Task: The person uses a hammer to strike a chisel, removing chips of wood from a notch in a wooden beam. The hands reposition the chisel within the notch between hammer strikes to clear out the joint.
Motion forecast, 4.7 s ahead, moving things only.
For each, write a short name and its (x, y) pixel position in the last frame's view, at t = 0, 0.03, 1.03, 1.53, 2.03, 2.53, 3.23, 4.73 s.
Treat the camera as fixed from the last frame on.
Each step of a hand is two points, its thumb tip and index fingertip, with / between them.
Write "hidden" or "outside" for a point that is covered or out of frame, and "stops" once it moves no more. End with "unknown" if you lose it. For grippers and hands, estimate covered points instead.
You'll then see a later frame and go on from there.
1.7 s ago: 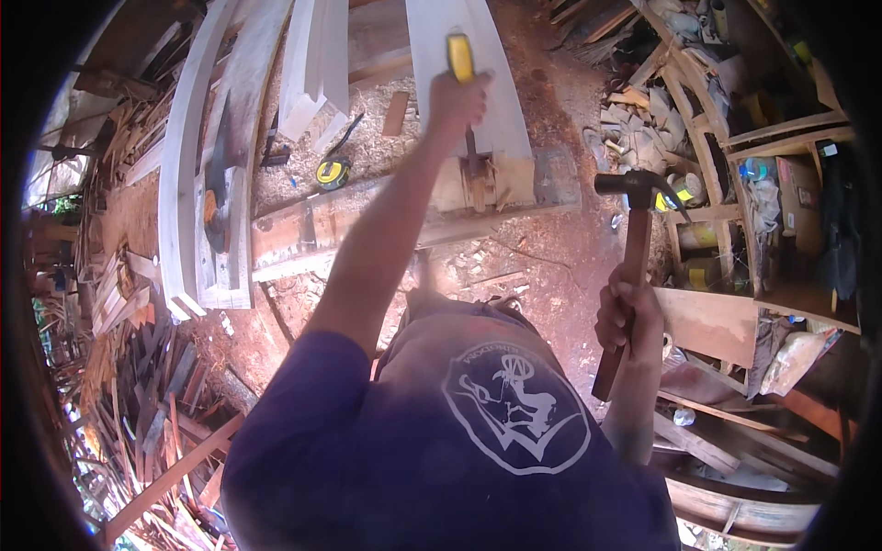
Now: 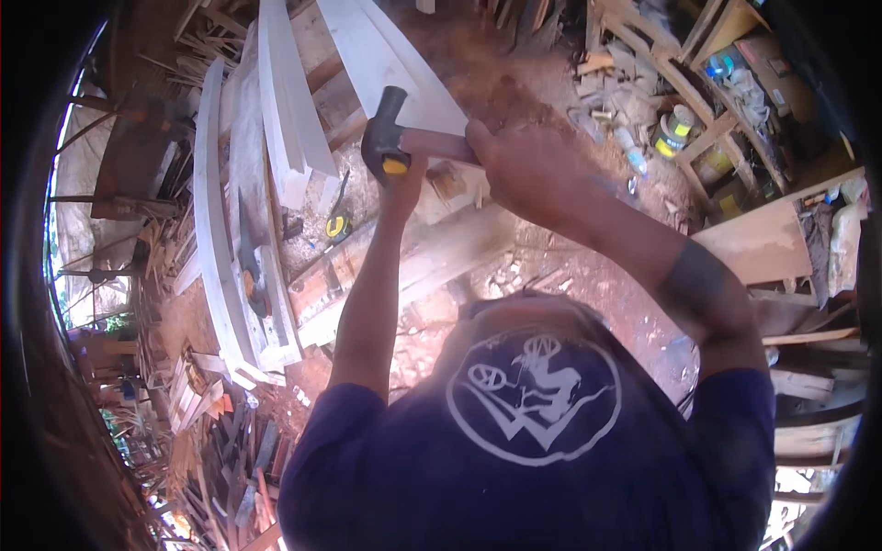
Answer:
claw hammer with wooden handle: (434, 145) (434, 141) (641, 188) (579, 153) (435, 81) (458, 145) (603, 159) (492, 190)
chisel with yellow and black handle: (398, 167) (397, 173) (357, 194) (424, 159) (430, 144) (430, 153) (408, 160) (457, 134)
left hand: (425, 140)/(420, 152) (427, 142)/(421, 153) (382, 176)/(387, 185) (440, 141)/(435, 156) (451, 136)/(442, 148) (452, 140)/(444, 143) (425, 141)/(426, 154) (472, 136)/(470, 134)
right hand: (486, 163)/(488, 131) (484, 159)/(486, 126) (620, 217)/(629, 216) (569, 190)/(580, 192) (495, 117)/(502, 96) (521, 169)/(518, 153) (593, 200)/(606, 200) (498, 248)/(508, 241)

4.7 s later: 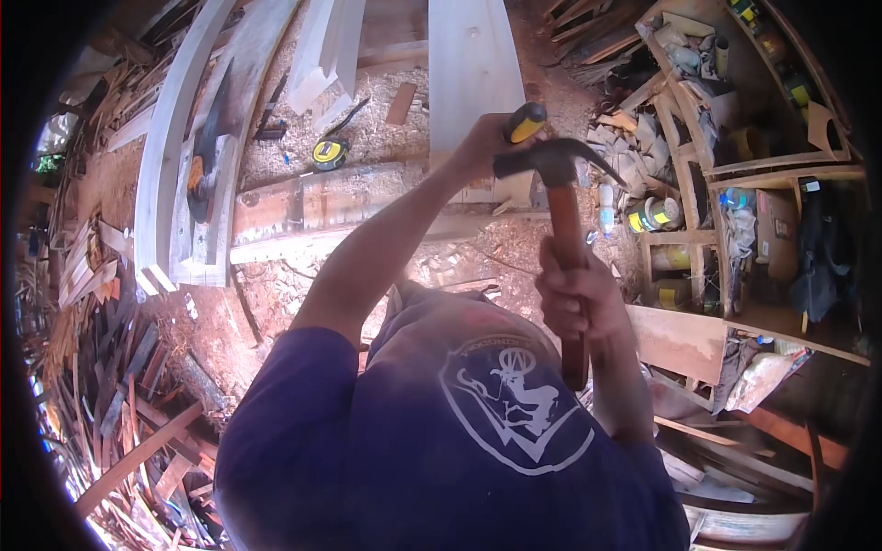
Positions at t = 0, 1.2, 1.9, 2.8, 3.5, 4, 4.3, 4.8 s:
claw hammer with wooden handle: (565, 227) (630, 321) (636, 281) (564, 113) (371, 123) (585, 82) (682, 107) (692, 165)
chisel with yellow and black handle: (518, 134) (491, 100) (495, 110) (493, 109) (517, 119) (533, 126) (518, 117) (447, 105)
left hand: (533, 146)/(528, 141) (517, 103)/(502, 110) (524, 112)/(513, 126) (526, 118)/(514, 132) (530, 122)/(519, 115) (552, 132)/(539, 131) (536, 136)/(521, 138) (482, 99)/(465, 114)
right hand: (547, 285)/(553, 279) (613, 342)/(619, 341) (617, 299)/(628, 303) (611, 151)/(614, 126) (508, 101)/(480, 78) (640, 99)/(627, 81) (718, 164)/(707, 130) (702, 205)/(703, 185)

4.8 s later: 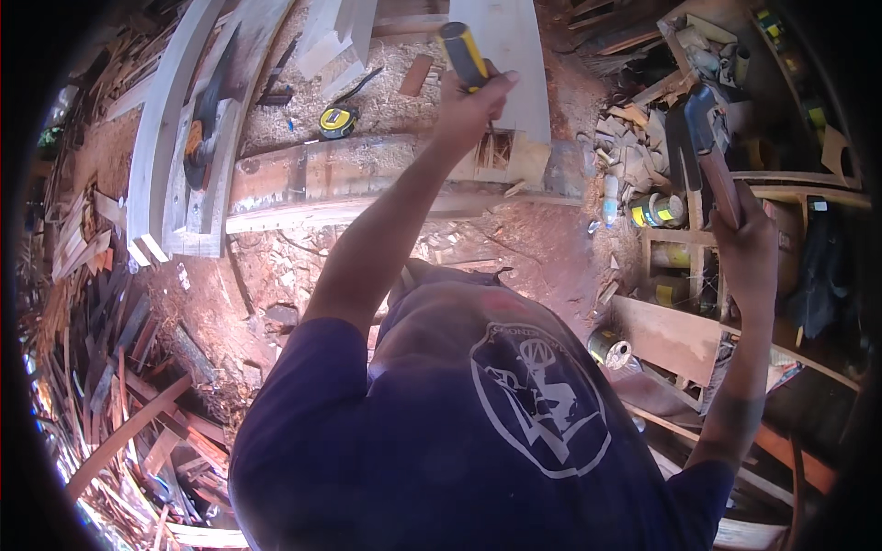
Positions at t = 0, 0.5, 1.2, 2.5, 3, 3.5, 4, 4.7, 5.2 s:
claw hammer with wooden handle: (718, 172) (658, 36) (732, 87) (657, 66) (703, 122) (737, 179) (699, 268) (700, 252) (681, 272)
chisel with yellow and black handle: (475, 80) (534, 101) (513, 86) (533, 113) (522, 109) (584, 155) (514, 92) (513, 69) (491, 84)
left hand: (513, 78)/(493, 91) (562, 108)/(544, 120) (547, 94)/(529, 107) (563, 121)/(546, 132) (553, 117)/(538, 131) (597, 169)/(590, 171) (550, 102)/(534, 110) (555, 74)/(535, 87) (520, 94)/(511, 88)
right hand: (723, 213)/(726, 194) (705, 93)/(700, 41) (720, 110)/(730, 88) (686, 109)/(681, 84) (705, 119)/(712, 100) (723, 214)/(730, 197) (676, 288)/(683, 294) (675, 274)/(682, 276) (659, 289)/(665, 294)

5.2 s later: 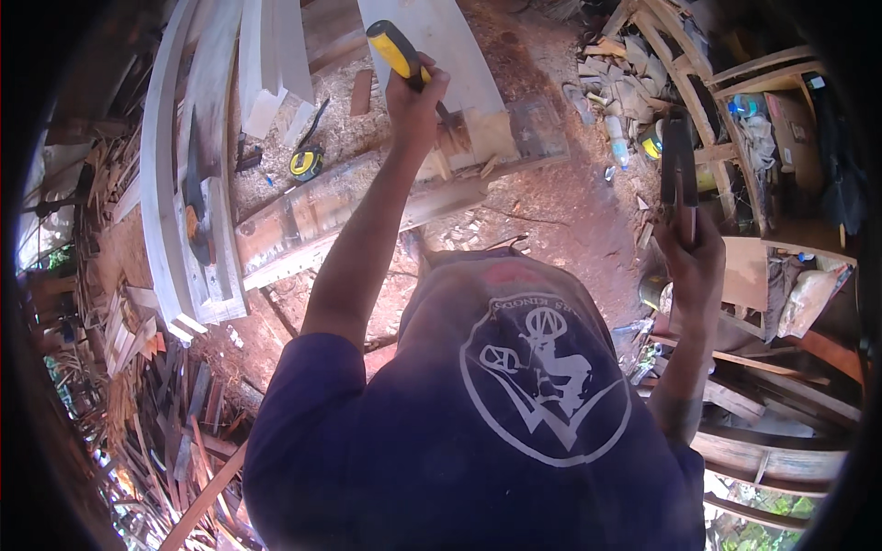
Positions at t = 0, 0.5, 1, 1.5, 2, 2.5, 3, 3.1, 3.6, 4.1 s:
claw hammer with wooden handle: (684, 200) (611, 196) (591, 12) (469, 86) (627, 184) (621, 171) (514, 59) (499, 105) (517, 103) (641, 173)
chisel with yellow and black handle: (415, 77) (437, 98) (419, 96) (411, 98) (448, 90) (414, 100) (432, 89) (422, 98) (421, 101) (432, 78)
left hand: (446, 74)/(436, 73) (463, 109)/(454, 96) (452, 90)/(438, 105) (447, 98)/(442, 95) (474, 88)/(458, 108) (455, 88)/(441, 108) (466, 82)/(454, 101) (465, 82)/(454, 100) (455, 89)/(452, 96) (467, 78)/(452, 95)
right hand: (663, 227)/(673, 230) (610, 237)/(624, 232) (593, 91)/(619, 61) (510, 123)/(530, 91) (621, 224)/(628, 204) (626, 215)/(635, 200) (560, 118)/(578, 86) (551, 140)/(560, 116) (562, 157)/(565, 131) (632, 212)/(639, 199)

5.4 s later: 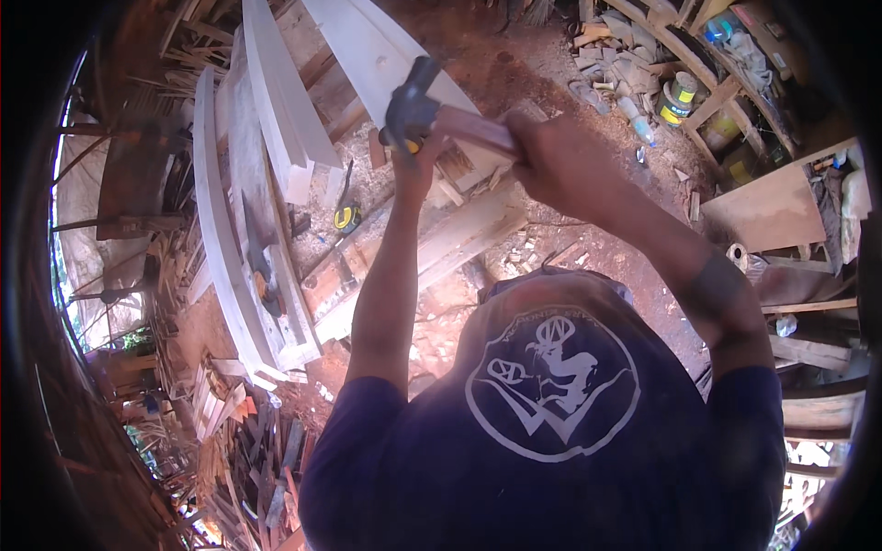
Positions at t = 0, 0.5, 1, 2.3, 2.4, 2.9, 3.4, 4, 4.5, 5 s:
claw hammer with wooden handle: (471, 129) (592, 145) (538, 95) (632, 141) (622, 128) (471, 5) (413, 10) (624, 231) (554, 361) (530, 388)
chisel with yellow and black handle: (412, 146) (391, 146) (412, 136) (413, 136) (420, 122) (426, 129) (431, 129) (405, 165) (522, 275) (506, 255)
left hand: (434, 140)/(432, 140) (415, 121)/(411, 148) (440, 119)/(438, 137) (441, 118)/(441, 132) (448, 116)/(444, 128) (451, 121)/(446, 130) (457, 119)/(450, 131) (437, 144)/(439, 157) (516, 282)/(524, 272) (500, 261)/(515, 254)
right hand: (525, 166)/(522, 141) (603, 186)/(610, 172) (578, 141)/(581, 115) (626, 175)/(637, 169) (616, 164)/(632, 166) (482, 56)/(500, 28) (457, 77)/(465, 39) (611, 252)/(623, 258) (530, 362)/(533, 369) (513, 382)/(509, 388)

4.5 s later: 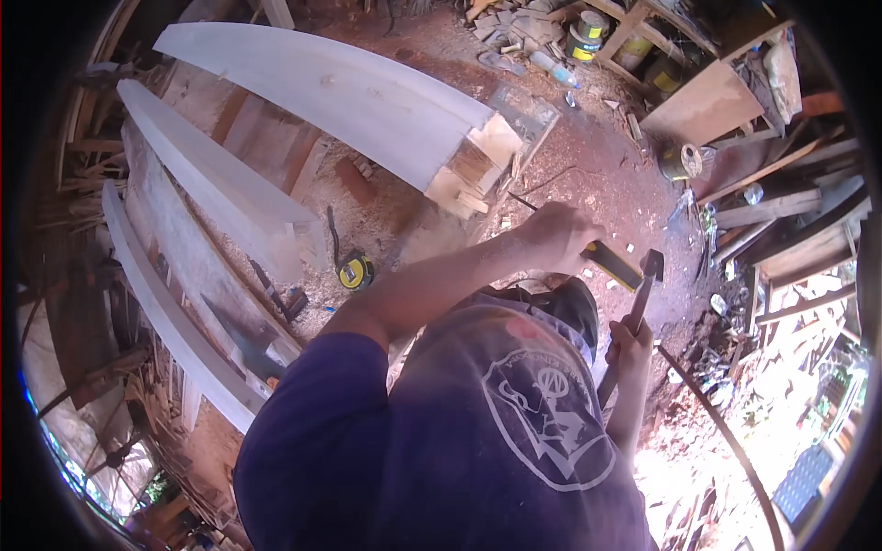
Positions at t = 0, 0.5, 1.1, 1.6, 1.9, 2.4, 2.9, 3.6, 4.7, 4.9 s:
claw hammer with wooden handle: (635, 311) (614, 346) (609, 356) (588, 319) (632, 371) (560, 300) (532, 279) (637, 386) (618, 363) (624, 363)
chisel with yellow and black handle: (586, 248) (552, 236) (543, 232) (545, 225) (549, 226) (540, 222) (538, 245) (497, 195) (536, 232) (538, 229)
left hand: (582, 257)/(588, 244) (548, 244)/(561, 231) (546, 238)/(550, 231) (551, 229)/(556, 223) (551, 232)/(557, 225) (537, 225)/(547, 215) (527, 234)/(532, 224) (517, 213)/(502, 209) (541, 236)/(548, 231) (545, 235)/(552, 232)
right hand: (615, 323)/(621, 328) (597, 349)/(597, 357) (594, 355)/(591, 361) (565, 335)/(565, 334) (611, 351)/(607, 351) (554, 321)/(554, 320) (528, 311)/(534, 300) (619, 381)/(621, 384) (595, 361)/(596, 367) (602, 361)/(603, 367)

